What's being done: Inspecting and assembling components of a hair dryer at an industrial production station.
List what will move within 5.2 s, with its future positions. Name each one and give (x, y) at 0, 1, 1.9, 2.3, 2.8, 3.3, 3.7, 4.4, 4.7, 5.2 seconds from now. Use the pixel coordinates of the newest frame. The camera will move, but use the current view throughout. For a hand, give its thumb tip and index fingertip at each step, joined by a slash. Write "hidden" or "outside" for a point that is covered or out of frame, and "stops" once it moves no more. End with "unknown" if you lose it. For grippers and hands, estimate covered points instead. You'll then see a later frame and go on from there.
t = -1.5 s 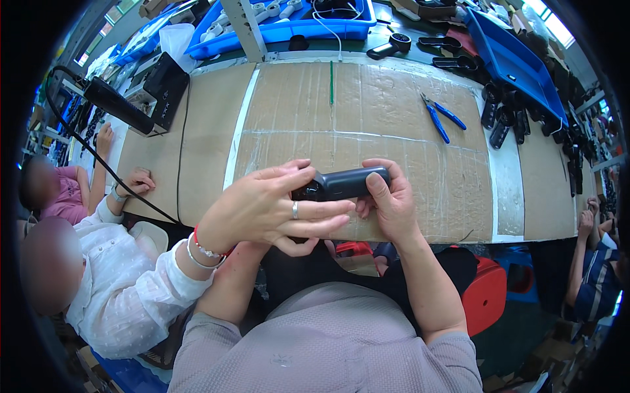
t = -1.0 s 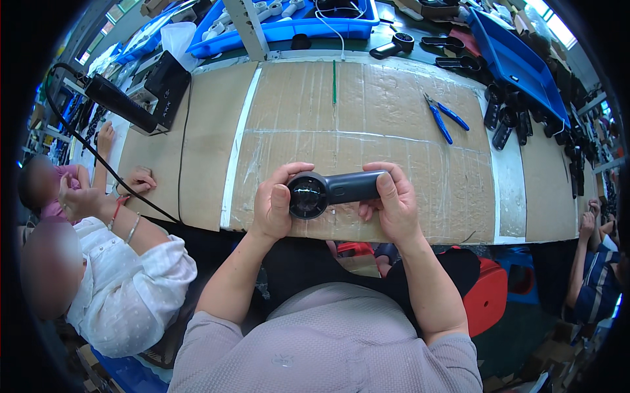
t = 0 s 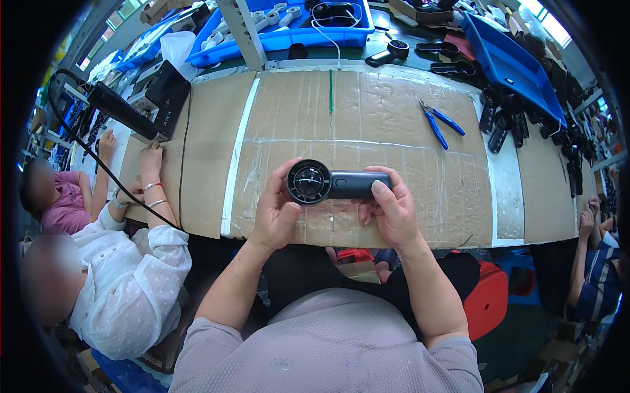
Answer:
black handheld fan: (339, 184) (338, 186) (331, 192) (331, 193) (331, 196) (331, 194) (331, 194) (328, 191) stops
left hand: (300, 199)/(302, 162) (318, 203)/(300, 159) (316, 212)/(293, 156) (309, 216)/(292, 158) (321, 223)/(298, 164) (319, 217)/(297, 167) (323, 217)/(300, 165) (321, 215)/(294, 162) (321, 213)/(296, 162) (317, 210)/(293, 159)
right hand: (374, 185)/(365, 171) (372, 187)/(366, 171) (374, 187)/(358, 181) (379, 181)/(357, 180) (383, 181)/(359, 177) (363, 207)/(361, 172) (362, 205)/(363, 169) (358, 203)/(361, 168) (358, 204)/(361, 166) (359, 201)/(368, 163)

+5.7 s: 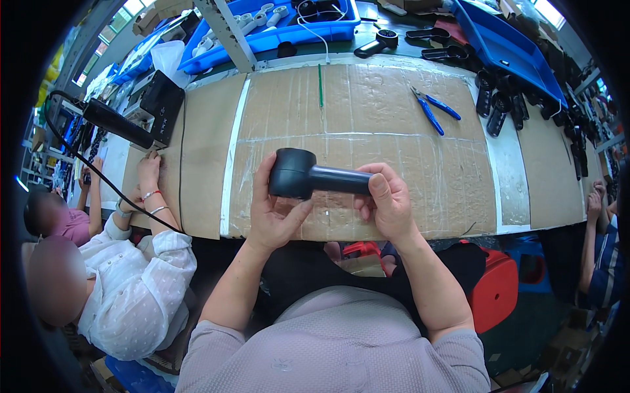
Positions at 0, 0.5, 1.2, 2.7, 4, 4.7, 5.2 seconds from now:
black handheld fan: (323, 179) (322, 181) (326, 186) (327, 184) (337, 195) (339, 203) (343, 205)
left hand: (309, 205)/(276, 152) (315, 203)/(284, 157) (310, 218)/(288, 165) (288, 181)/(292, 193) (338, 206)/(341, 178) (339, 211)/(342, 188) (343, 213)/(348, 191)
right hand: (372, 175)/(357, 173) (382, 169)/(353, 165) (386, 171)/(353, 157) (364, 188)/(359, 154) (341, 206)/(344, 184) (357, 208)/(340, 188) (355, 210)/(342, 191)

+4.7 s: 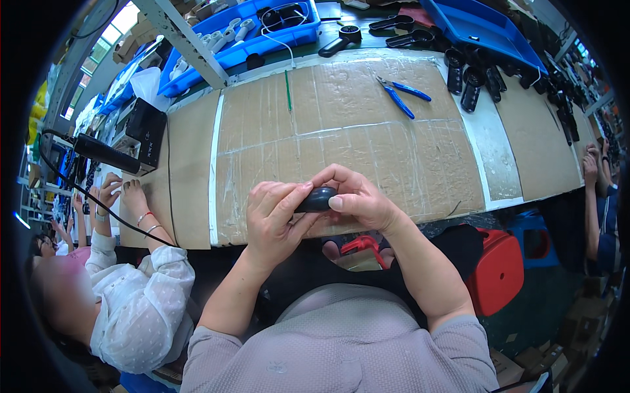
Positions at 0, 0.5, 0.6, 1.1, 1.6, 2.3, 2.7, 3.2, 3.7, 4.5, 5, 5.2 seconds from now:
black handheld fan: (313, 200) (317, 202) (319, 201) (298, 206) (299, 200) (308, 194) (303, 193) (301, 186) (304, 189) (307, 193) (303, 223) (300, 227)
left hand: (316, 208)/(313, 186) (320, 210)/(319, 187) (320, 209)/(319, 187) (299, 218)/(265, 182) (299, 225)/(258, 191) (308, 216)/(280, 203) (302, 217)/(267, 190) (274, 183)/(277, 186) (279, 190)/(280, 186) (280, 196)/(277, 185) (271, 217)/(295, 217) (271, 221)/(294, 221)
right hand: (330, 203)/(313, 186) (329, 205)/(315, 189) (328, 204)/(316, 189) (333, 198)/(319, 184) (337, 186)/(325, 166) (331, 179)/(327, 154) (345, 175)/(331, 151) (343, 182)/(334, 149) (345, 180)/(335, 151) (353, 172)/(334, 158) (345, 210)/(322, 190) (336, 225)/(316, 199)

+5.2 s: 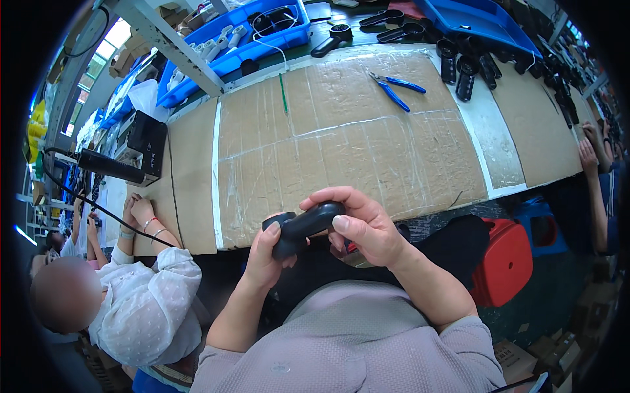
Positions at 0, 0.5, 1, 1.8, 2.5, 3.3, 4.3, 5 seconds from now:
black handheld fan: (301, 226) (303, 235) (308, 236) (312, 211) (265, 157) (250, 115) (264, 98) (260, 101)
left hand: (272, 222)/(296, 221) (274, 230)/(288, 217) (281, 233)/(289, 217) (305, 229)/(269, 196) (229, 121)/(252, 112) (214, 102)/(243, 87) (226, 104)/(244, 87) (220, 106)/(243, 89)
right hand: (336, 222)/(314, 197) (340, 234)/(320, 215) (343, 234)/(328, 217) (341, 223)/(341, 182) (289, 191)/(282, 162) (269, 140)/(265, 119) (291, 117)/(272, 108) (285, 120)/(271, 108)

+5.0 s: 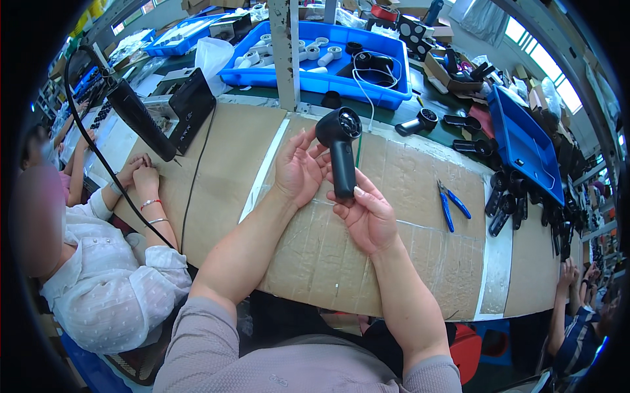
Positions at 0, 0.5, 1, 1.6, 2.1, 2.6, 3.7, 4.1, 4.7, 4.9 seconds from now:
black handheld fan: (341, 153) (333, 160) (313, 164) (322, 165) (334, 160) (265, 200) (426, 192) (471, 243) (465, 249) (468, 256)
left hand: (298, 131)/(325, 126) (311, 129)/(331, 131) (303, 130)/(320, 138) (288, 130)/(323, 134) (327, 152)/(339, 153) (264, 196)/(279, 200) (422, 182)/(430, 195) (474, 236)/(470, 247) (470, 243)/(463, 254) (474, 251)/(466, 259)
right hand: (358, 190)/(345, 166) (341, 197)/(342, 170) (328, 203)/(332, 170) (336, 200)/(331, 174) (340, 192)/(343, 165) (334, 193)/(335, 172) (394, 173)/(361, 166) (360, 158)/(345, 162) (364, 163)/(354, 167) (367, 164)/(358, 167)

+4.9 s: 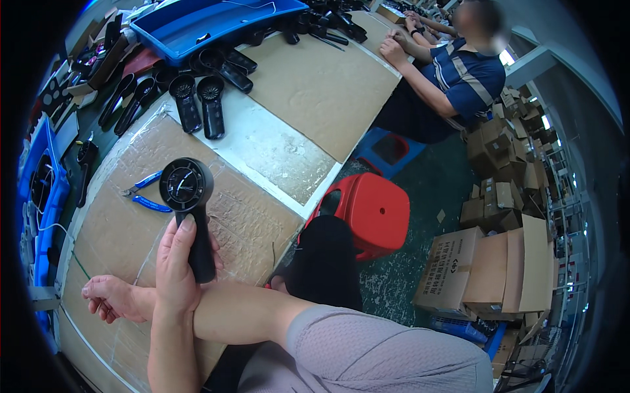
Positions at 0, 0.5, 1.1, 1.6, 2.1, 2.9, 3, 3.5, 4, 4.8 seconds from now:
black handheld fan: (193, 219) (200, 223) (159, 243) (110, 289) (116, 281) (111, 275) (110, 274) (114, 280) (105, 288) (106, 297)
left hand: (183, 216)/(204, 215) (205, 223)/(215, 225) (160, 247)/(175, 240) (101, 297)/(115, 281) (101, 301)/(120, 277) (104, 299)/(115, 278) (105, 300)/(114, 277) (107, 299)/(118, 279) (100, 301)/(115, 288) (104, 304)/(122, 300)
right hand: (87, 287)/(90, 296) (88, 289)/(91, 298) (95, 283)/(90, 291) (93, 229)/(83, 258) (98, 225)/(88, 257) (96, 217)/(83, 226) (97, 216)/(87, 223) (96, 214)/(84, 228) (89, 221)/(77, 238) (86, 237)/(71, 242)

